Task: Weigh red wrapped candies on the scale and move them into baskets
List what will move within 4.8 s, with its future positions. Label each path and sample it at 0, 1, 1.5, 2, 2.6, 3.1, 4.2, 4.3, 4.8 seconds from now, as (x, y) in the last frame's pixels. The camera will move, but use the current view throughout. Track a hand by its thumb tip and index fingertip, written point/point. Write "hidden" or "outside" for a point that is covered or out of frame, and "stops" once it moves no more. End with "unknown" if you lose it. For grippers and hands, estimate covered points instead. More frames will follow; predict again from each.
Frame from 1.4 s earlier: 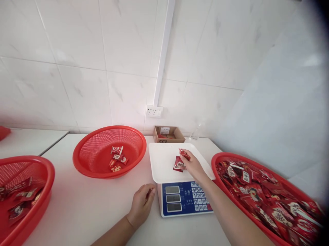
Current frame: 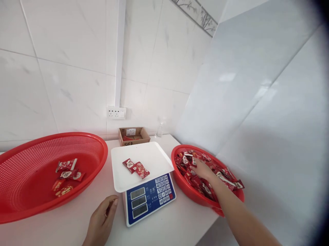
red candy with gold and white pattern: (141, 170) (141, 170) (141, 170) (134, 172) (142, 178) stops
wide red candy packet with white picture: hidden (191, 161) (150, 163) (136, 161) (139, 161) stops
red candy with long white label: hidden hidden hidden hidden hidden hidden (190, 158) (171, 158) (157, 162)
right hand: (190, 165)/(191, 157) (192, 155)/(190, 151) (153, 161)/(153, 152) (130, 180)/(128, 165) (179, 164)/(177, 158) (190, 169)/(187, 165) (186, 156)/(184, 154) (175, 156)/(174, 154) (154, 159)/(153, 156)

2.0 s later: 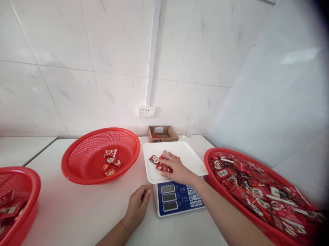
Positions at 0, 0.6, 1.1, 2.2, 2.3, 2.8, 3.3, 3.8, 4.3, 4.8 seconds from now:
red candy with gold and white pattern: (164, 167) (173, 175) stops
red candy with long white label: hidden hidden hidden (230, 163) (204, 159) (187, 161) (183, 162) (176, 165) stops
left hand: (150, 190)/(152, 193) (151, 190)/(152, 192) (151, 191)/(152, 191) (152, 190)/(153, 192) (151, 190)/(153, 192) (150, 190)/(152, 192) (150, 190)/(152, 192) (150, 189)/(152, 191) (150, 189)/(152, 191) (160, 190)/(162, 184)
right hand: (161, 174)/(158, 160) (215, 168)/(211, 161) (230, 176)/(225, 171) (224, 160)/(223, 158) (211, 158)/(209, 156) (186, 158)/(184, 155) (181, 161)/(181, 158) (185, 160)/(183, 155) (220, 184)/(219, 179) (217, 183)/(215, 178)

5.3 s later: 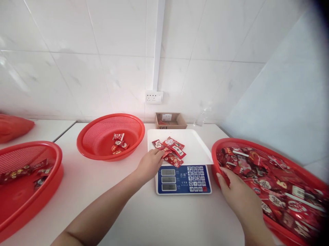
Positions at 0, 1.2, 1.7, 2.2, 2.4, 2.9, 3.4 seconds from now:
red candy with gold lettering: (165, 152) (147, 201) (172, 203) hidden hidden hidden hidden
left hand: (162, 159)/(167, 155) (148, 191)/(146, 186) (167, 189)/(165, 192) (172, 156)/(168, 143) (181, 162)/(173, 143) (177, 156)/(176, 144) (120, 152)/(117, 141)
right hand: (221, 174)/(220, 169) (220, 174)/(220, 170) (177, 206)/(172, 186) (235, 178)/(238, 167) (232, 178)/(234, 168) (233, 181)/(233, 172) (232, 181)/(233, 173)

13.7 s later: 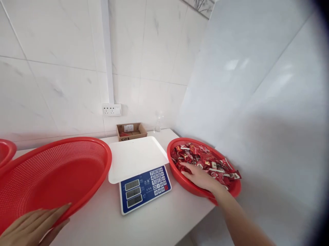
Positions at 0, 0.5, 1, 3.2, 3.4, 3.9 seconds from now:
bunch of bright red candy packets: hidden hidden (185, 153) (139, 158) stops
dark red candy with pale print: hidden hidden hidden hidden (179, 158) (154, 147)
right hand: (184, 173)/(179, 164) (178, 168)/(175, 160) (183, 155)/(180, 153) (173, 163)/(172, 160) (177, 159)/(176, 159) (155, 149)/(155, 149)

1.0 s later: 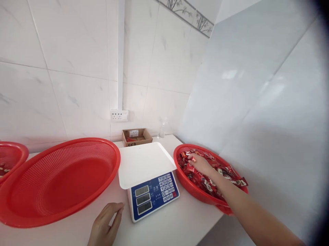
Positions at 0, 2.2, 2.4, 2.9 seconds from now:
bunch of bright red candy packets: (192, 159) (148, 164) stops
dark red candy with pale print: hidden hidden (185, 164) (163, 153)
right hand: (190, 161)/(187, 159) (180, 169)/(178, 166) (184, 165)/(183, 165) (164, 154)/(163, 154)

